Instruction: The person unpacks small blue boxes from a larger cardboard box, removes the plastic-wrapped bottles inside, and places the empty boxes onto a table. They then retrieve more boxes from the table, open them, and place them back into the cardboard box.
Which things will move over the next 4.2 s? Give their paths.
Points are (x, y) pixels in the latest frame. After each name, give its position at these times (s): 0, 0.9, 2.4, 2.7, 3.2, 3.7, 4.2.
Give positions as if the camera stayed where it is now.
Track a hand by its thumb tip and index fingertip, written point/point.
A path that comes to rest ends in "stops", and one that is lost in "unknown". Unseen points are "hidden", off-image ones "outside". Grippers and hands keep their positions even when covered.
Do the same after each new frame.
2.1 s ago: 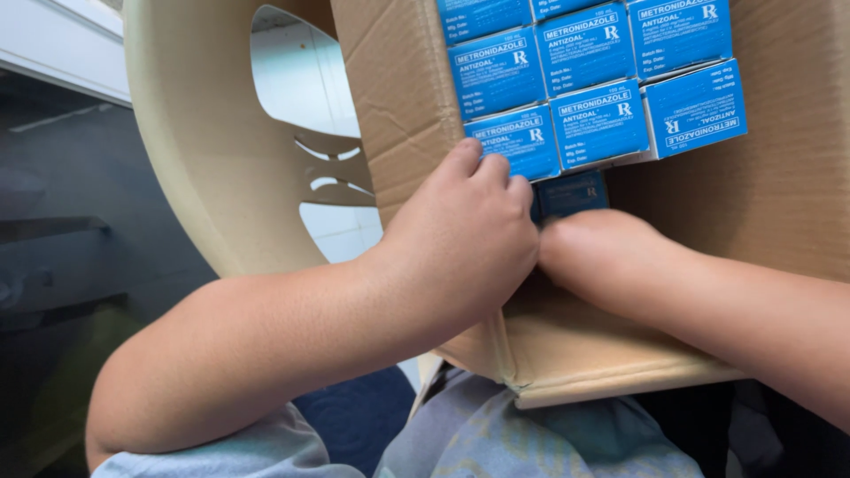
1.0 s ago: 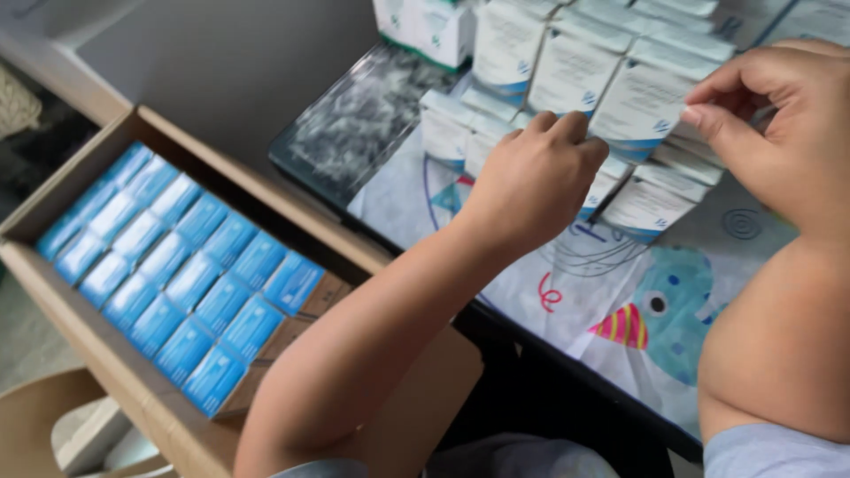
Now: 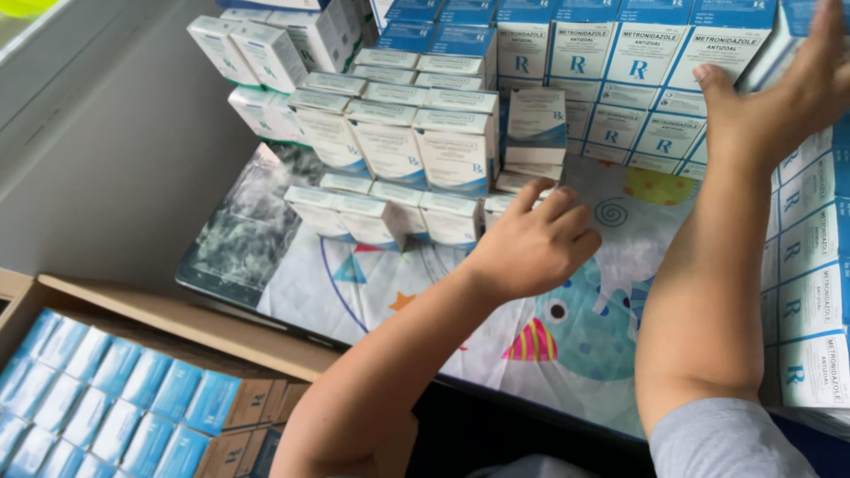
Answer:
blue and white medicine box: (784, 46) (697, 175) (336, 265) stops
blue and white medicine box: (717, 53) (717, 53) (587, 255) (582, 266) (502, 273) (478, 269) hidden
blue and white medicine box: (664, 141) (664, 141) (664, 141) (682, 113) (668, 127) (650, 157) (485, 271)
blue and white medicine box: (754, 110) (754, 110) (754, 110) (749, 115) (732, 134) (692, 188) hidden
left hand: (582, 246)/(575, 243) (578, 264)/(599, 217) (579, 295)/(593, 204) (589, 300)/(613, 245) (509, 308)/(528, 248) (487, 299)/(504, 234) (486, 316)/(486, 218)
right hand: (711, 87)/(835, 17) (665, 180)/(711, 120) (607, 204)/(606, 177) (655, 131)/(716, 67) (653, 141)/(694, 80) (652, 169)/(691, 107) (500, 276)/(505, 216)

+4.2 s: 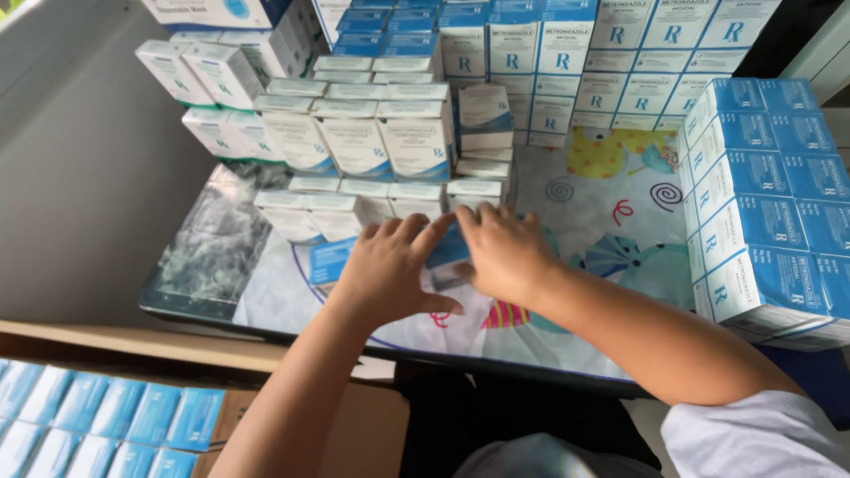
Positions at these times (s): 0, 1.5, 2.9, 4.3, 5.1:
blue and white medicine box: (449, 256) (426, 265) stops
blue and white medicine box: (564, 39) (560, 36) (406, 206) (400, 203) (401, 201)
blue and white medicine box: (550, 117) (550, 117) (541, 120) (529, 238) (529, 238)
blue and white medicine box: (513, 39) (513, 39) (513, 39) hidden (604, 179)
blue and white medicine box: (465, 41) (465, 41) (465, 41) (454, 42) (560, 145)
left hand: (456, 305)/(445, 214) (423, 265)/(417, 206) (421, 258)/(370, 180) (413, 254)/(379, 193) (414, 253)/(379, 190)
right hand: (465, 269)/(462, 214) (521, 68)/outside (533, 134)/(556, 80) (455, 60)/(471, 4) (573, 161)/(583, 105)

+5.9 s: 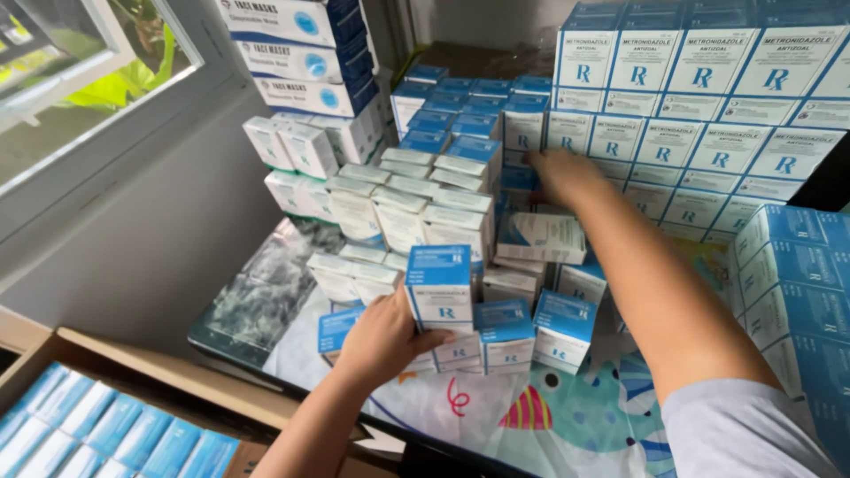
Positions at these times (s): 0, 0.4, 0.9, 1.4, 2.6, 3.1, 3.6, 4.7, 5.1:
blue and white medicine box: (441, 287) (445, 290) (450, 289) (448, 281) (454, 295) (460, 302) (470, 329) (437, 300) (437, 311)
blue and white medicine box: (519, 183) (521, 189) (566, 197) (608, 243) (513, 270) stops
blue and white medicine box: hidden hidden hidden (661, 264) (644, 321) stops
left hand: (451, 337)/(428, 283) (456, 340)/(432, 284) (460, 340)/(435, 285) (458, 334)/(432, 279) (471, 330)/(426, 256) (474, 338)/(434, 261) (466, 356)/(447, 294) (458, 344)/(437, 271) (433, 350)/(403, 282)
right hand: (532, 199)/(526, 159) (530, 205)/(525, 172) (579, 222)/(574, 177) (631, 269)/(618, 232) (480, 310)/(465, 286) (489, 319)/(473, 291) (465, 272)/(484, 257) (469, 307)/(461, 275) (472, 329)/(480, 310)

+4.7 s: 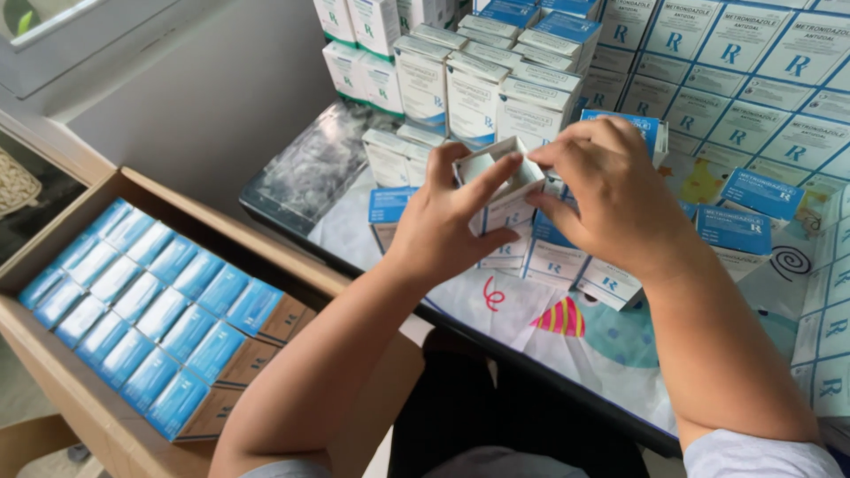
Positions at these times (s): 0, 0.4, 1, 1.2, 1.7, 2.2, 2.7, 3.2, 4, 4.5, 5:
blue and white medicine box: (501, 190) (500, 200) (516, 204) (504, 196) (517, 204) (520, 196) (521, 195) (510, 195) (519, 186) (504, 180) (514, 185)
clear plastic bottle: hidden (501, 192) (531, 205) (537, 190) (597, 174) (617, 147) (614, 146) (552, 177) (517, 170) hidden hidden
left hand: (509, 242)/(510, 156) (485, 241)/(470, 165) (496, 242)/(492, 209) (498, 238)/(482, 199) (517, 241)/(496, 201) (511, 236)/(487, 191) (511, 237)/(490, 193) (510, 233)/(482, 185) (500, 221)/(476, 154) (510, 218)/(457, 136) (493, 204)/(487, 159)
right hand: (533, 202)/(535, 165) (534, 223)/(547, 205) (518, 230)/(534, 198) (521, 204)/(542, 167) (684, 113)/(662, 131) (728, 81)/(691, 115) (722, 86)/(685, 119) (601, 167)/(601, 141) (601, 158)/(606, 146) (536, 199)/(523, 182) (545, 191)/(564, 137)

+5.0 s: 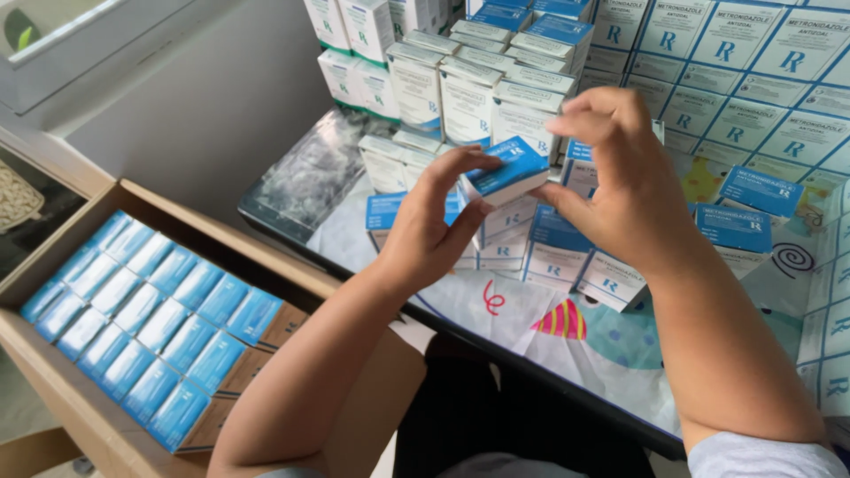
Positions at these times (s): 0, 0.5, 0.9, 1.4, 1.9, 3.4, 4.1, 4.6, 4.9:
blue and white medicine box: (505, 186) (499, 186) (498, 187) (498, 188) (504, 186) (227, 406) (293, 454) hidden hidden
blue and white medicine box: (598, 159) (598, 159) (598, 159) (598, 159) (598, 159) (598, 159) (598, 159) (598, 159) (570, 196)
left hand: (485, 205)/(477, 161) (487, 194)/(488, 171) (480, 190)/(480, 178) (492, 201)/(491, 185) (500, 209)/(491, 188) (257, 428)/(213, 383) outside/(258, 425) (375, 333)/(376, 265) (555, 232)/(524, 140)
right hand: (536, 192)/(551, 137) (531, 184)/(526, 172) (526, 180)/(523, 174) (529, 182)/(522, 174) (555, 169)/(534, 163) (269, 425)/(237, 401) (322, 453)/(285, 422) (401, 309)/(390, 270) (575, 180)/(568, 117)

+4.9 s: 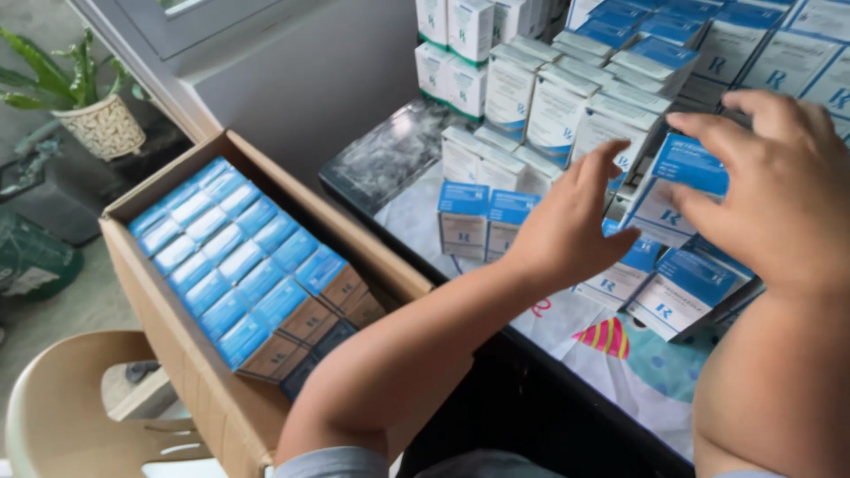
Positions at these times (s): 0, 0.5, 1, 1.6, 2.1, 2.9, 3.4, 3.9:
blue and white medicine box: (680, 190) (573, 178) (550, 186) (558, 192) (581, 170) (612, 201) (609, 210) (606, 199)
left hand: (634, 237)/(623, 140) (577, 217)/(546, 138) (520, 219)/(544, 153) (552, 221)/(536, 157) (565, 199)/(566, 133) (577, 225)/(631, 162) (591, 236)/(621, 149) (588, 234)/(644, 163)
right hand: (668, 188)/(675, 123) (575, 185)/(591, 121) (579, 200)/(574, 149) (618, 144)/(643, 116) (637, 153)/(638, 150) (659, 217)/(674, 174) (652, 242)/(639, 189) (651, 193)/(661, 178)

